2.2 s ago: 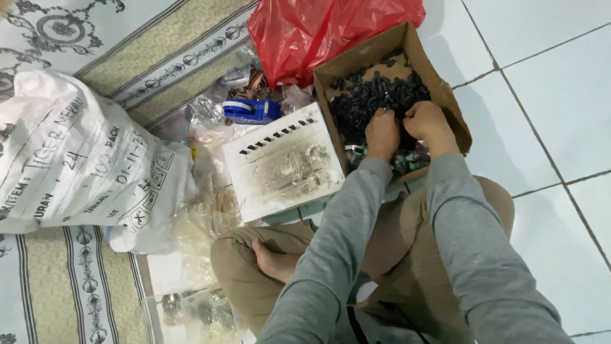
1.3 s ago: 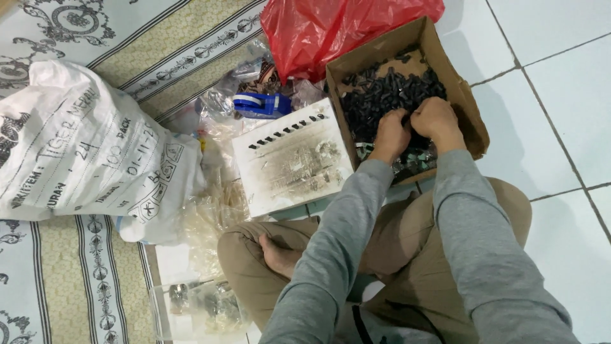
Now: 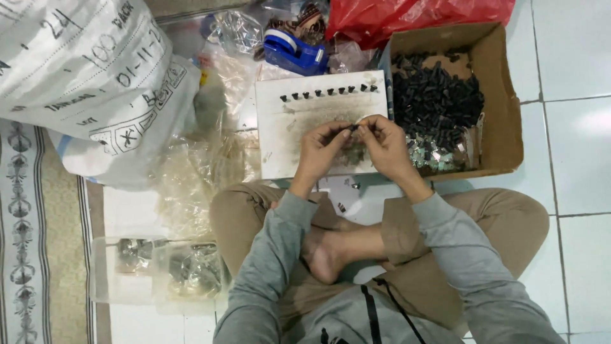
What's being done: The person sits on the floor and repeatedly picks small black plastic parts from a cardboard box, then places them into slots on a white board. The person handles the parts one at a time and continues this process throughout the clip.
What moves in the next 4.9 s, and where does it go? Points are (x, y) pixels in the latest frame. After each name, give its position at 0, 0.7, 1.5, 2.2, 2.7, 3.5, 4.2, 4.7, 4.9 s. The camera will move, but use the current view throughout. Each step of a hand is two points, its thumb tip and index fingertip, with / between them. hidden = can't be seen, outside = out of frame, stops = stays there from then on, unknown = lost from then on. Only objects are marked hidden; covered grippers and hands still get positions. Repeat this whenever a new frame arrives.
small black plastic part: (352, 127) (356, 127) (267, 89) (271, 96) stops
left hand: (349, 130)/(350, 122) (352, 129)/(354, 120) (262, 122)/(253, 107) (272, 115)/(268, 98) (267, 118)/(258, 103) (378, 212)/(377, 209) (432, 153)/(435, 152) (435, 134)/(431, 128) (429, 141)/(429, 136)
right hand: (363, 126)/(358, 125) (361, 129)/(358, 130) (269, 95)/(266, 90) (274, 98)/(271, 93) (278, 99)/(273, 88) (469, 168)/(469, 161) (462, 142)/(446, 133) (476, 127)/(464, 124) (477, 125)/(472, 115)

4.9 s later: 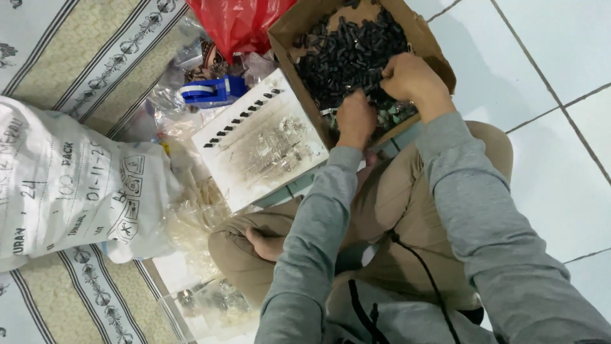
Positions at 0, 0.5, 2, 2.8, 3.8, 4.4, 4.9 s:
left hand: (365, 110)/(363, 105) (349, 94)/(355, 90) (341, 82)/(340, 73) (336, 80)/(327, 70) (348, 79)/(347, 68) (341, 82)/(344, 71) (311, 87)/(311, 77)
right hand: (386, 80)/(383, 68) (383, 86)/(382, 77) (372, 79)/(369, 76) (357, 50)/(354, 38) (362, 62)/(361, 67) (357, 67)/(359, 75) (337, 64)/(338, 65)

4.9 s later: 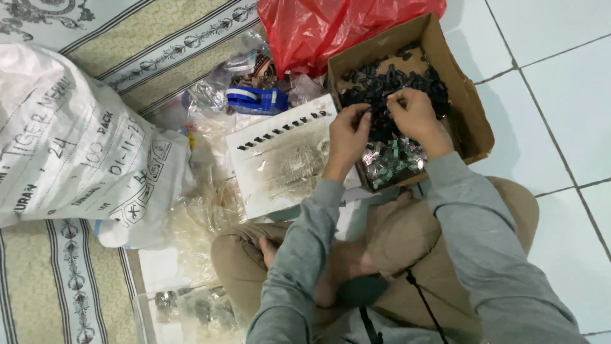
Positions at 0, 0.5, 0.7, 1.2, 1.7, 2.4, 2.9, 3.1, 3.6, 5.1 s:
small black plastic part: (368, 110) (323, 152) (328, 152) (330, 153) (332, 152) (329, 141) (331, 124) stops
left hand: (367, 114)/(369, 106) (311, 162)/(311, 157) (316, 161)/(316, 156) (317, 160)/(318, 153) (316, 159)/(317, 152) (318, 153)/(315, 143) (324, 147)/(317, 131) (323, 147)/(317, 131) (326, 149)/(318, 131) (383, 136)/(383, 128)
right hand: (391, 101)/(390, 102) (326, 153)/(322, 155) (325, 151)/(321, 154) (327, 154)/(326, 155) (332, 155)/(330, 158) (322, 144)/(318, 138) (325, 130)/(323, 124) (325, 130)/(322, 125) (329, 130)/(321, 122) (397, 115)/(397, 111)

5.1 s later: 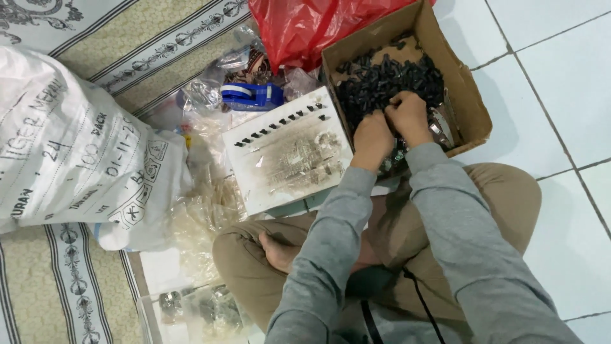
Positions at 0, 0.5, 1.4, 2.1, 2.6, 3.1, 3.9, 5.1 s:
small black plastic part: hidden hidden (368, 120) (303, 147) (300, 148) (301, 148) (307, 124) (310, 122)
left hand: (379, 129)/(378, 122) (381, 117)/(383, 113) (367, 129)/(367, 118) (293, 155)/(294, 150) (290, 153)/(290, 147) (293, 152)/(294, 146) (304, 155)/(294, 132) (304, 153)/(300, 159)
right hand: (392, 108)/(392, 104) (387, 110)/(390, 109) (382, 97)/(381, 98) (299, 145)/(298, 146) (298, 148)/(298, 150) (295, 149)/(294, 149) (303, 126)/(303, 123) (299, 111)/(301, 104)

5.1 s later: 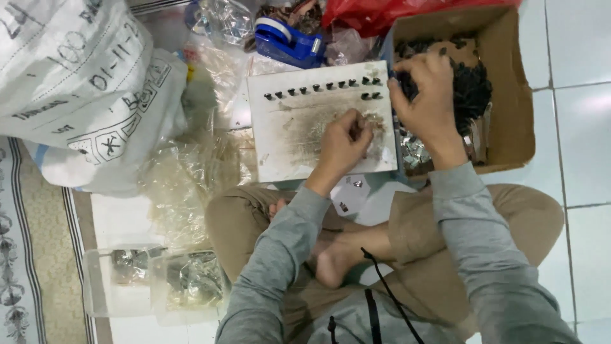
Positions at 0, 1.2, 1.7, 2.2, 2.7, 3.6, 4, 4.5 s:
small black plastic part: hidden hidden hidden hidden (401, 125) (361, 128) (362, 134) (363, 128)
left hand: (369, 127)/(362, 133) (418, 96)/(419, 96) (434, 100)/(434, 99) (427, 103)/(427, 103) (407, 128)/(408, 123) (357, 132)/(358, 125) (358, 137)/(361, 131) (355, 131)/(359, 123)
right hand: (391, 78)/(395, 70) (452, 101)/(448, 98) (453, 95)/(446, 96) (447, 98)/(445, 114) (463, 94)/(454, 94) (371, 128)/(368, 128) (367, 137)/(366, 138) (371, 129)/(369, 124)

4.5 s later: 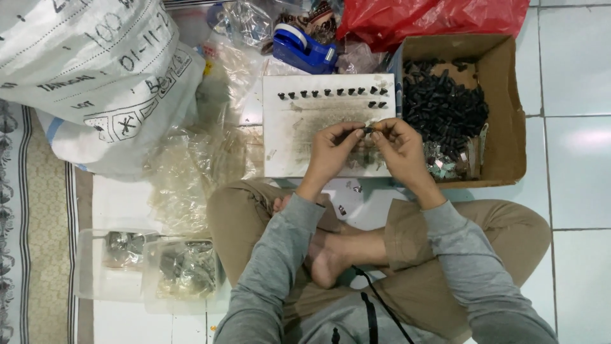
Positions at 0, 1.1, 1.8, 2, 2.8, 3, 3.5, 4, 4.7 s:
small black plastic part: (368, 130) (368, 130) (364, 101) stops
left hand: (361, 131)/(365, 125) (362, 131)/(365, 124) (364, 137)/(350, 108) (369, 140)/(355, 108) (364, 138)/(359, 119) (369, 147)/(368, 137) (440, 148)/(446, 140) (444, 123)/(440, 120) (449, 135)/(445, 133)
right hand: (376, 131)/(374, 126) (369, 135)/(371, 124) (365, 107)/(366, 103) (365, 105)/(364, 101) (406, 118)/(405, 107) (462, 143)/(465, 137) (446, 149)/(445, 142) (453, 134)/(448, 129) (455, 130)/(453, 129)

